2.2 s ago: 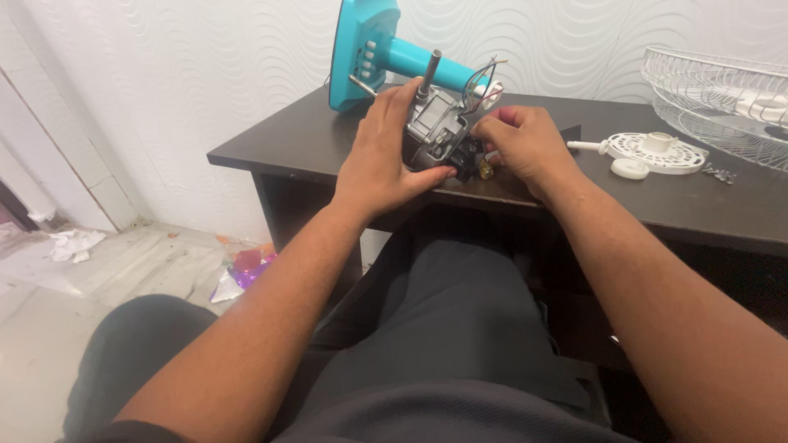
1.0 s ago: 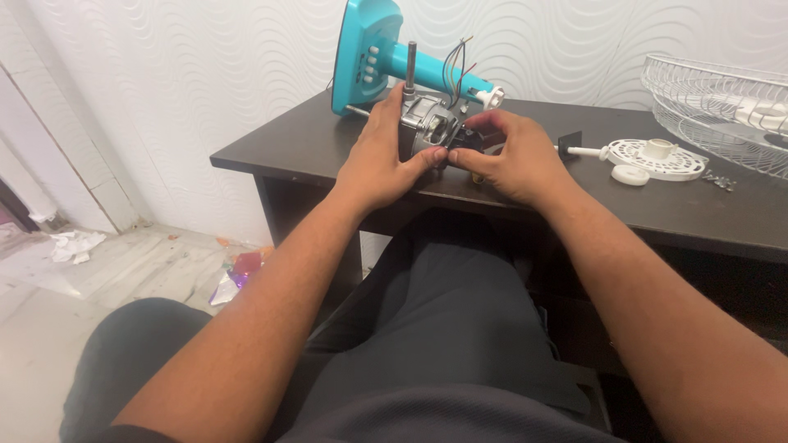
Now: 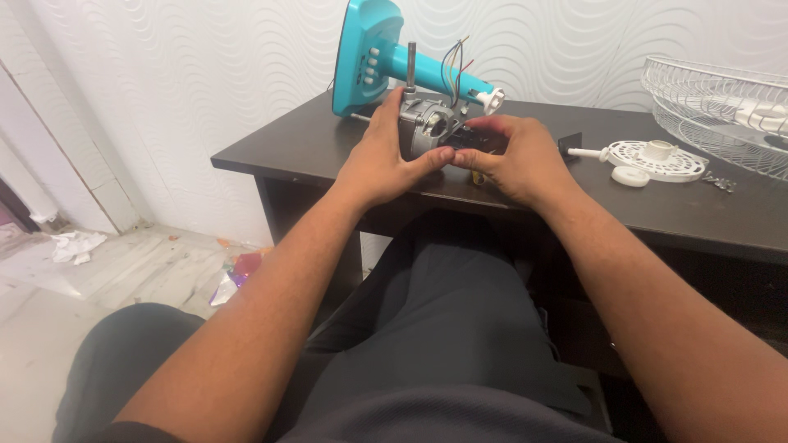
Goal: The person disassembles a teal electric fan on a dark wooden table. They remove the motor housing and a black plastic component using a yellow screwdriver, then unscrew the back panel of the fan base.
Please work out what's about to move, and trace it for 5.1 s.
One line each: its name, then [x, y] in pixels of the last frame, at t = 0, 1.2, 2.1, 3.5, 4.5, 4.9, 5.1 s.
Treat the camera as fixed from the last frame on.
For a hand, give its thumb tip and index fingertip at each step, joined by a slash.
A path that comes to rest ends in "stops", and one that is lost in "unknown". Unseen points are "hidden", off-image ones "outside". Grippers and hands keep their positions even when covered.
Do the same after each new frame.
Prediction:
black plastic gearbox housing: [472, 141] [459, 147] [459, 147] [459, 154] [463, 157] stops
yellow screwdriver: [478, 177] [494, 135] [508, 138] [490, 172] stops
right hand: [452, 158]/[472, 124] [510, 131]/[508, 141] [503, 146]/[504, 140] [485, 129]/[477, 135] [472, 134]/[472, 141] [479, 134]/[476, 145] [479, 133]/[479, 144]

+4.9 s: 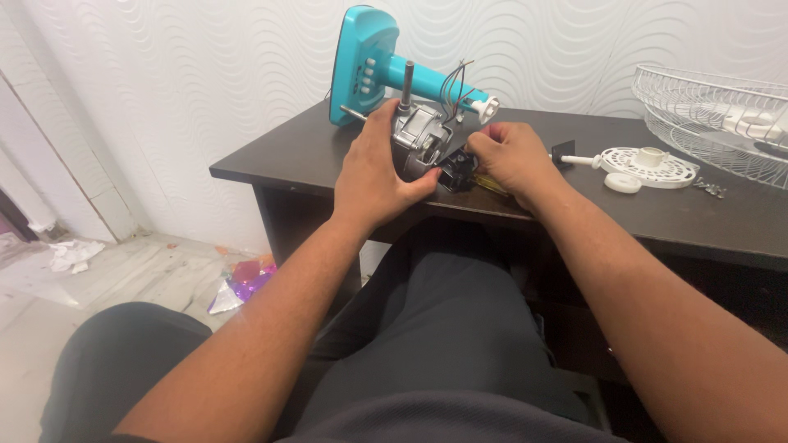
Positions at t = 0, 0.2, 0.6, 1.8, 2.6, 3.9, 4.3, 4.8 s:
silver metal fan motor: [420, 137] [419, 139] [417, 138] [426, 114] stops
black plastic gearbox housing: [458, 170] [457, 170] [460, 167] [487, 140] [471, 149] [451, 149] stops
left hand: [435, 174]/[394, 98] [434, 174]/[391, 99] [437, 169]/[388, 96] [450, 124]/[413, 78] [491, 168]/[477, 125] [473, 169]/[455, 130] [469, 168]/[452, 134] [469, 171]/[451, 138]
right hand: [473, 141]/[471, 153] [474, 141]/[474, 152] [477, 140]/[478, 151] [515, 113]/[502, 126] [495, 125]/[485, 134] [509, 121]/[515, 117] [595, 162]/[594, 154] [730, 207]/[741, 210]

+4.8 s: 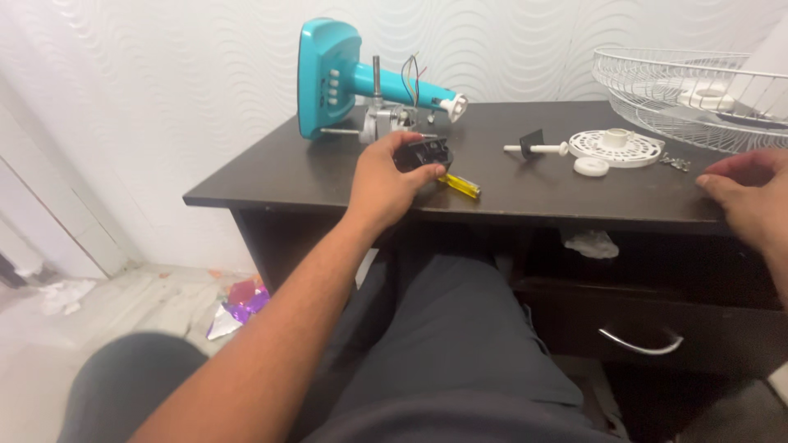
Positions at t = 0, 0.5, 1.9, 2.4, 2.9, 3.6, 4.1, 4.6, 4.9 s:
black plastic gearbox housing: [424, 155] [426, 153] [428, 153] [426, 151] [422, 157] [433, 152] [440, 150] [443, 148] [441, 143]
left hand: [439, 170]/[418, 140] [441, 167]/[420, 137] [438, 159]/[403, 127] [431, 160]/[404, 124] [439, 168]/[409, 133] [422, 150]/[409, 125] [417, 154]/[405, 120] stops
right hand: [702, 175]/[713, 177] [709, 179]/[730, 166] [642, 195]/[690, 184] [637, 186]/[693, 178] [547, 217]/[557, 207] [445, 150]/[464, 133] [468, 169]/[465, 111] [477, 125]/[496, 107] [459, 160]/[488, 93]

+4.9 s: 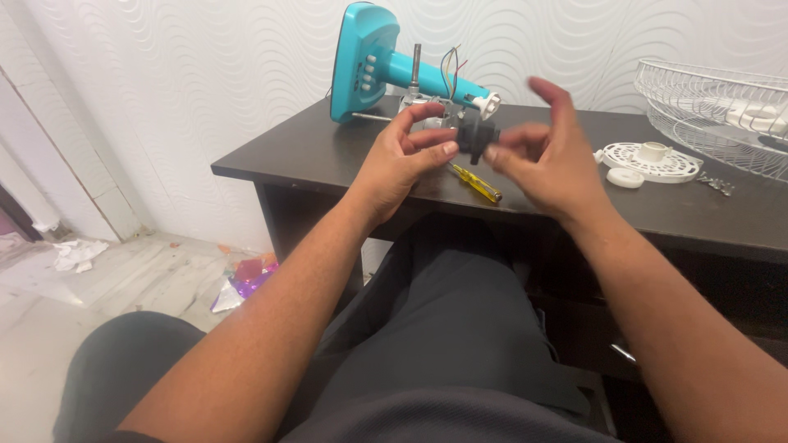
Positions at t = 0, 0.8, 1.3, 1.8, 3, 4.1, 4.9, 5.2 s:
black plastic gearbox housing: [477, 137] [479, 141] [478, 146] [482, 152] [635, 206] [655, 187] [655, 177] [655, 177]
left hand: [453, 149]/[442, 109] [454, 151]/[444, 111] [454, 152]/[445, 112] [456, 164]/[451, 123] [462, 166]/[464, 140] [464, 165]/[465, 147] [428, 119]/[431, 116] [295, 59]/[259, 80]
right hand: [494, 155]/[531, 91] [492, 168]/[506, 95] [472, 161]/[493, 115] [477, 180]/[485, 132] [615, 220]/[653, 181] [656, 207]/[691, 187] [683, 174]/[667, 165] [483, 159]/[503, 155]

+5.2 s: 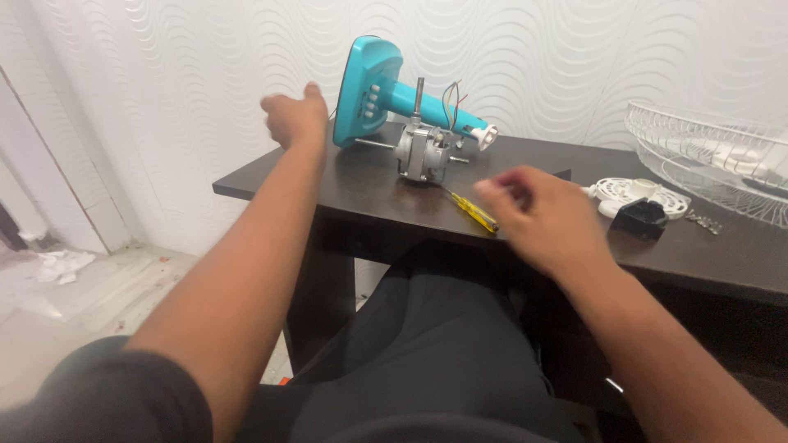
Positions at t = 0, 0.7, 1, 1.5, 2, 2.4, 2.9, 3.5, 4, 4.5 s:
silver metal fan motor: [422, 153] [422, 153] [422, 153] [424, 154] [429, 151] [437, 151] [437, 151] [439, 153] stops
yellow screwdriver: [472, 210] hidden hidden hidden [473, 95] hidden hidden hidden hidden hidden
left hand: [311, 86]/[275, 102] [370, 92]/[345, 85] [399, 114]/[389, 132] [385, 145]/[393, 137] [385, 148]/[398, 136] [390, 144]/[396, 140] [390, 146]/[392, 141] [395, 146]/[395, 143] [395, 154]/[394, 142] [393, 163]/[396, 147]
right hand: [485, 191]/[503, 187] [501, 164]/[489, 167] [456, 167]/[473, 174] [494, 141]/[481, 133] [441, 142]/[460, 116] [482, 132]/[483, 145] [473, 147]/[475, 165] [478, 145]/[480, 166] stops

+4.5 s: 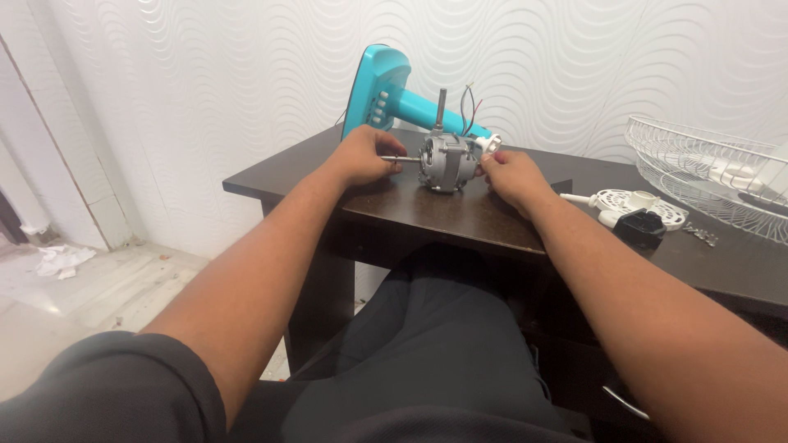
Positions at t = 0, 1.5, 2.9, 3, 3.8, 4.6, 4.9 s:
left hand: [397, 169]/[401, 154] [403, 176]/[396, 170] stops

